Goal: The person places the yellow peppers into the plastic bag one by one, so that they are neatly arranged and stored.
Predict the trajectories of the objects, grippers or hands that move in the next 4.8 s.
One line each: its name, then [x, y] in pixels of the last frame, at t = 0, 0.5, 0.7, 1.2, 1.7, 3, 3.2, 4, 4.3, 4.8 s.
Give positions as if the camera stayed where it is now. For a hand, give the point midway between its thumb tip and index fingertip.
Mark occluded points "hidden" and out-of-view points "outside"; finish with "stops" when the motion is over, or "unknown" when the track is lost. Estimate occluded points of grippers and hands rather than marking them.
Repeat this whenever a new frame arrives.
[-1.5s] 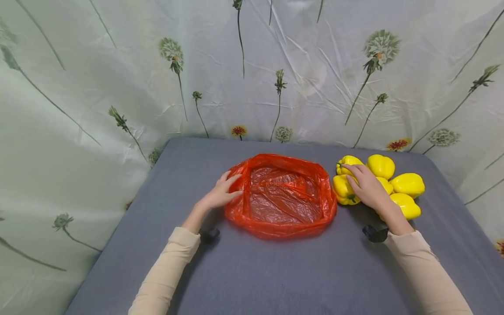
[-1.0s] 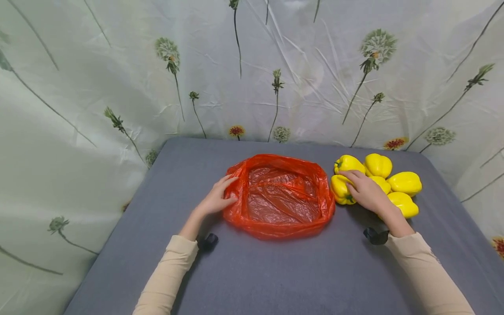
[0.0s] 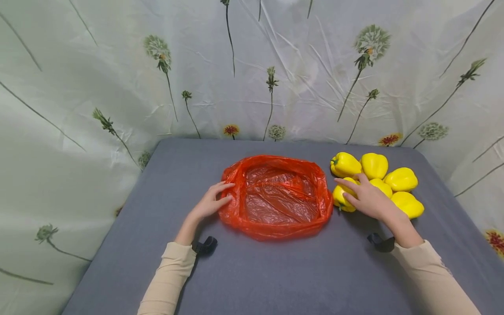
yellow bell pepper: [346, 195] [349, 211] [352, 214] [359, 222] [360, 232] [318, 192] [309, 189] [279, 182] [270, 178] [262, 178]
right hand: [339, 189] [346, 201] [351, 207] [350, 216] [353, 224] [321, 184] [312, 181] [280, 174] [271, 171] [264, 170]

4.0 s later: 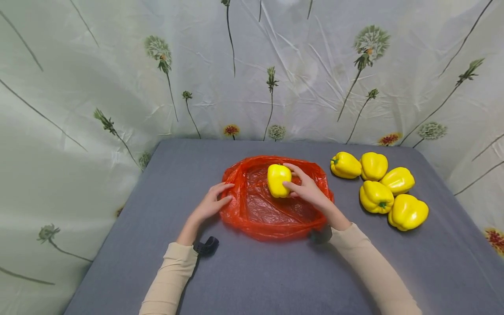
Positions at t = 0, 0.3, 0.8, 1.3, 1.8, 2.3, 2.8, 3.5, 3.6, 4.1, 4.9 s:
yellow bell pepper: [280, 181] [271, 178] [263, 177] [257, 178] stops
right hand: [281, 174] [272, 171] [265, 170] [260, 171] [261, 169] [265, 170] [283, 173] [323, 170] [330, 170] [359, 173] [422, 195]

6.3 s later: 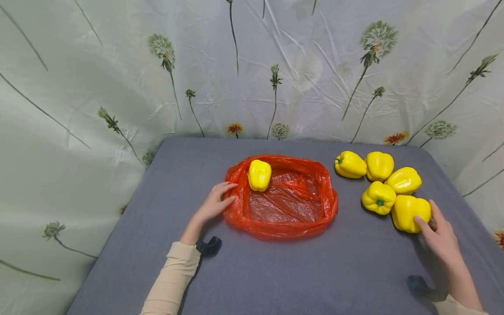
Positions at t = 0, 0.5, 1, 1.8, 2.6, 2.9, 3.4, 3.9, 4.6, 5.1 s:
yellow bell pepper: [411, 214] [406, 214] [407, 213] [411, 205] [388, 195] [369, 189] [341, 182] [318, 183] [296, 181] [288, 177]
right hand: [427, 208] [416, 208] [416, 207] [421, 202] [397, 189] [378, 182] [348, 177] [323, 176] [299, 174] [291, 171]

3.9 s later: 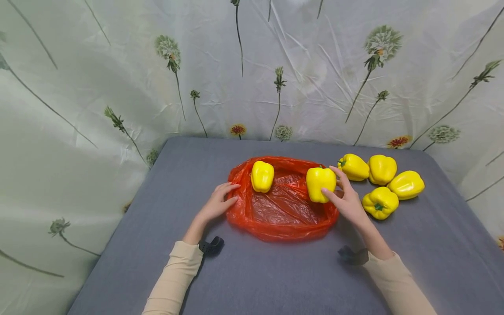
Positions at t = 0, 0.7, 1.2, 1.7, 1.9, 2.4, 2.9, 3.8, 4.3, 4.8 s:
yellow bell pepper: [321, 185] [299, 183] [291, 179] [287, 177] stops
right hand: [326, 178] [302, 176] [294, 173] [289, 171] [290, 172] [293, 171] [311, 172] [368, 168] [378, 178] [381, 189]

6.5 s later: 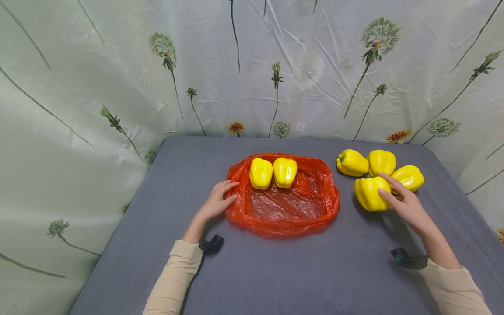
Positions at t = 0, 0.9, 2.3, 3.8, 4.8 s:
yellow bell pepper: [373, 193] [336, 183] [309, 179] stops
right hand: [380, 182] [344, 172] [311, 167] [312, 177] [358, 155]

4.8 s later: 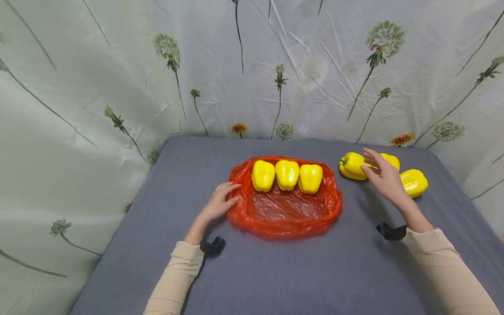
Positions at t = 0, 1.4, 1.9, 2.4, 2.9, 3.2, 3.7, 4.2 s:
yellow bell pepper: [354, 166] [355, 170] [354, 174] [355, 176] [354, 177] [349, 177] [338, 182] [313, 193]
right hand: [361, 158] [354, 164] [353, 169] [359, 170] [361, 171] [357, 172] [344, 177] [318, 188]

